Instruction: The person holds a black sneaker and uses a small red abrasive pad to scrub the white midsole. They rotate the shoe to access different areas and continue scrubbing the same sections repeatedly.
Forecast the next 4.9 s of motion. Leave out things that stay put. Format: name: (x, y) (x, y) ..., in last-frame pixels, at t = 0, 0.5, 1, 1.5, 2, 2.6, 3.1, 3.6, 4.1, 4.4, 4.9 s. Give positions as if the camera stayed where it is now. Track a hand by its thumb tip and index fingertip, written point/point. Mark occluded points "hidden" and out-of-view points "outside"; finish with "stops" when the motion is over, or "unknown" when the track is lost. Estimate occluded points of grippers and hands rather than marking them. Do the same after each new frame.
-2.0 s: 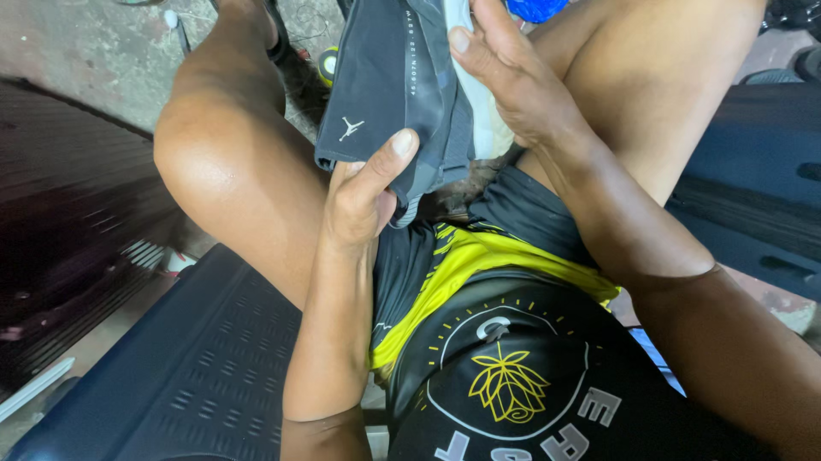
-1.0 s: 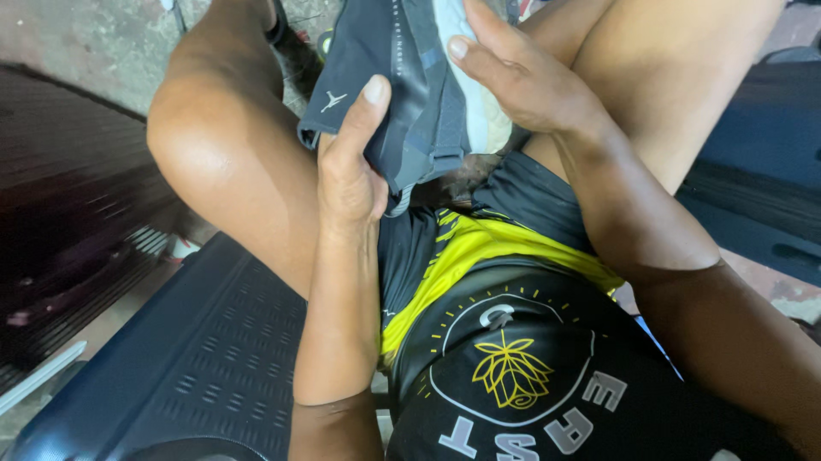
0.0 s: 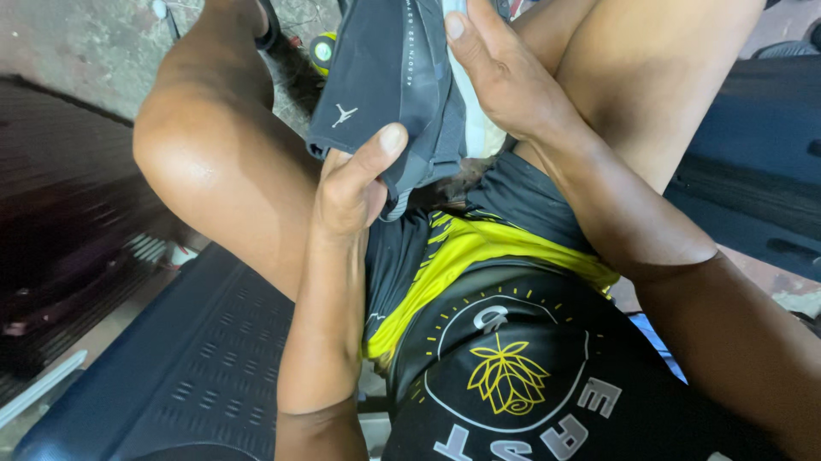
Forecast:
black high-top sneaker with white sole: (404, 83) (406, 87) (412, 93) (410, 93) (414, 93) (419, 91) (428, 91) (414, 94) (413, 95) (413, 92) (441, 85)
left hand: (391, 143)/(395, 83) (374, 133)/(382, 71) (349, 130)/(379, 71) (389, 140)/(396, 79) (385, 130)/(402, 84) (375, 131)/(392, 76) (371, 127)/(392, 78) (372, 115)/(386, 77) (383, 126)/(385, 75) (367, 125)/(385, 66) (325, 126)/(387, 67)
right hand: (451, 32)/outside (449, 45)/outside (457, 47)/(458, 11) (457, 52)/(465, 37) (461, 65)/(458, 20) (466, 49)/(465, 38) (474, 50)/(447, 8) (460, 67)/(438, 0) (458, 68)/outside (452, 69)/(438, 3) outside

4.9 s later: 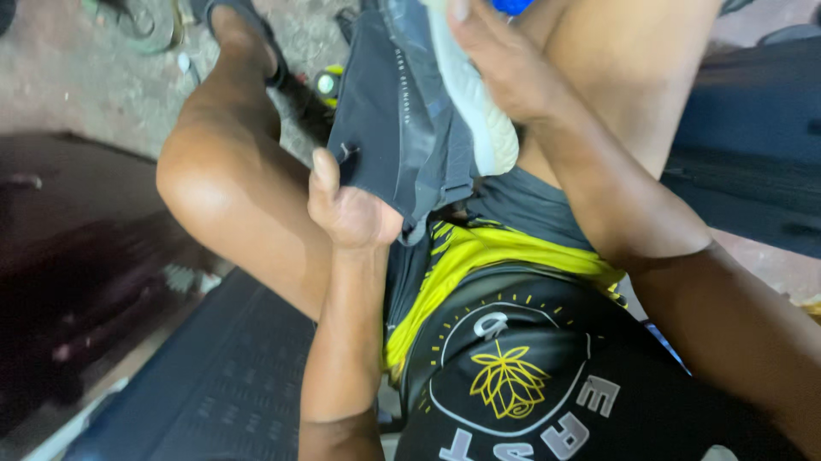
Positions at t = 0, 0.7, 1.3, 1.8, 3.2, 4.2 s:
black high-top sneaker with white sole: (417, 109) (405, 117) (419, 119) (419, 196) (433, 301) (441, 279)
left hand: (310, 157)/(365, 98) (328, 151)/(368, 98) (353, 159)/(396, 124) (311, 298)/(275, 274) (358, 288)/(255, 232) (376, 299)/(296, 243)
right hand: (456, 22)/outside (424, 65)/(410, 0) (440, 57)/(418, 8) (432, 149)/(397, 121) (423, 247)/(389, 227) (446, 252)/(387, 205)

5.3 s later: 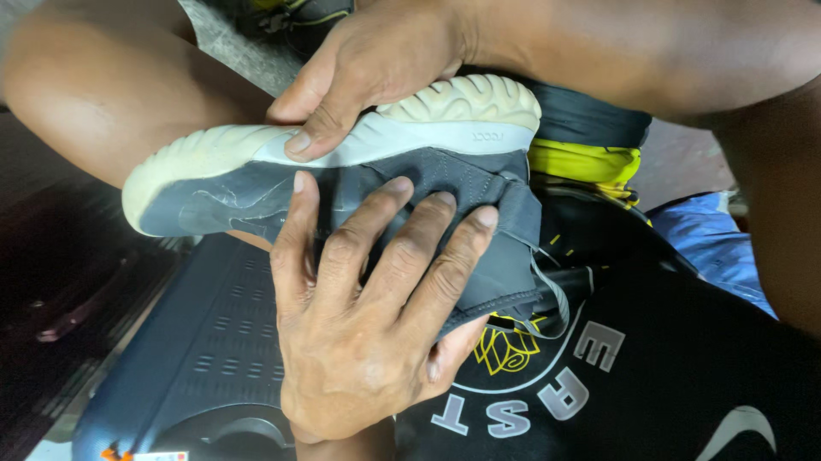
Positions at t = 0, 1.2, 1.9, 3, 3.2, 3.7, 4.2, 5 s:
black high-top sneaker with white sole: (372, 192) (374, 181) (285, 162) (130, 271) (174, 243) (239, 130) (229, 138) (303, 170)
left hand: (501, 309)/(478, 216) (502, 282)/(471, 193) (296, 286)/(281, 339) (408, 414)/(272, 277) (426, 375)/(331, 266) (348, 221)/(364, 225) (335, 210)/(328, 185) (378, 199)/(371, 172)
right hand: (435, 163)/(362, 152) (312, 181)/(261, 168) (282, 77)/(210, 2) (292, 366)/(274, 291) (314, 336)/(306, 299) (315, 329)/(322, 322) (331, 340)/(339, 331) (320, 81)/outside

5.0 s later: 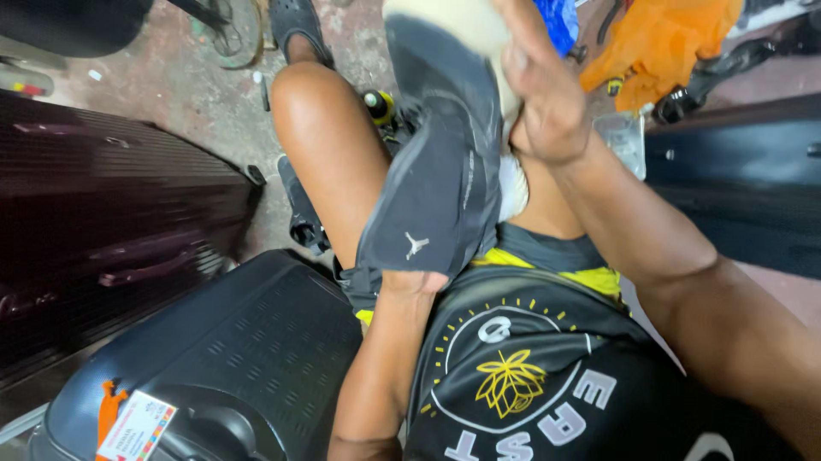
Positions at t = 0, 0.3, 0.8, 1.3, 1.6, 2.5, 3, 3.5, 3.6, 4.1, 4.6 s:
black high-top sneaker with white sole: (443, 147) (465, 150) (444, 160) (413, 175) (421, 166) (427, 213) (414, 211) (417, 220) (418, 220) (464, 171) (487, 155)
left hand: (456, 209)/(457, 192) (469, 232)/(476, 219) (433, 213)/(439, 200) (427, 229)/(434, 219) (437, 358)/(444, 340) (382, 177)/(357, 127) (385, 174)/(365, 137) (389, 159)/(368, 139) (389, 160)/(368, 137) (338, 171)/(346, 127) (476, 201)/(433, 118)
right hand: (527, 60)/outside (551, 52)/outside (527, 55)/(474, 18) (425, 149)/(437, 56) (423, 151)/(438, 75) (405, 191)/(386, 129) (396, 178)/(394, 134) (400, 164)/(401, 150) (400, 166)/(398, 146) (457, 92)/(463, 56) (507, 73)/outside

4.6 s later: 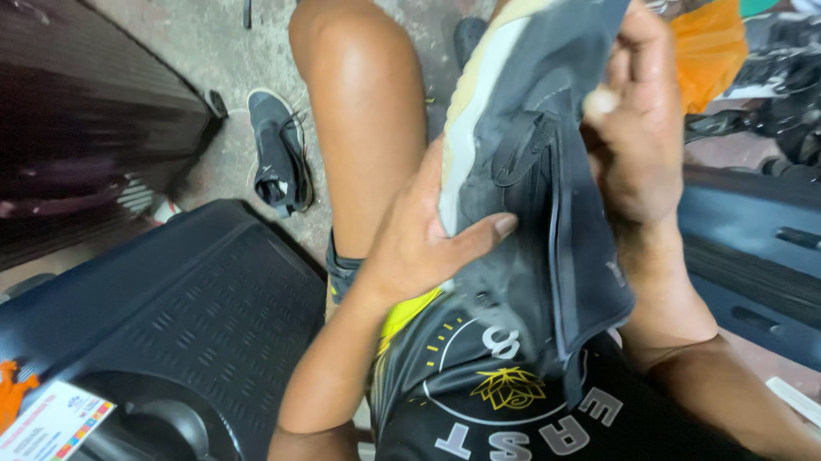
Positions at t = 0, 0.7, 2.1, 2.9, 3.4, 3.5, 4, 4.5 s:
black high-top sneaker with white sole: (539, 179) (503, 189) (485, 155) (457, 162) (461, 159) (460, 157) (463, 134) (459, 157)
left hand: (509, 225)/(481, 118) (497, 193)/(508, 106) (436, 211)/(454, 89) (424, 209)/(439, 95) (422, 206)/(437, 94) (423, 202)/(436, 90) (422, 110)/(432, 76) (414, 95)/(434, 89)
right hand: (600, 97)/(610, 2) (664, 44)/outside (595, 114)/(608, 41) (580, 105)/(588, 30) (576, 95)/(587, 22) (595, 78)/(613, 4) (704, 364)/(662, 353) (541, 414)/(506, 376)

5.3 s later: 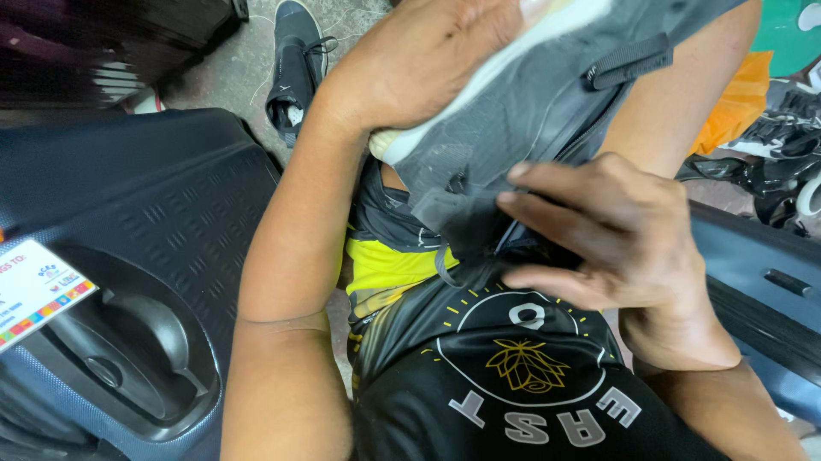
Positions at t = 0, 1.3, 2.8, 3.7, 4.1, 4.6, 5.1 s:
black high-top sneaker with white sole: (526, 115) (264, 45) hidden (400, 47) (448, 156) (554, 226) (553, 193)
small red scrubbing tool: hidden hidden (581, 117) (749, 80) outside outside outside
left hand: (501, 22)/(508, 38) (264, 33)/(305, 23) outside (369, 16)/(408, 27) (397, 156)/(431, 162) (506, 14)/(588, 55) outside/(604, 30)
right hand: (521, 279)/(536, 203) (629, 122)/(763, 33) (600, 76)/(602, 85) (761, 57)/(778, 50) outside outside outside

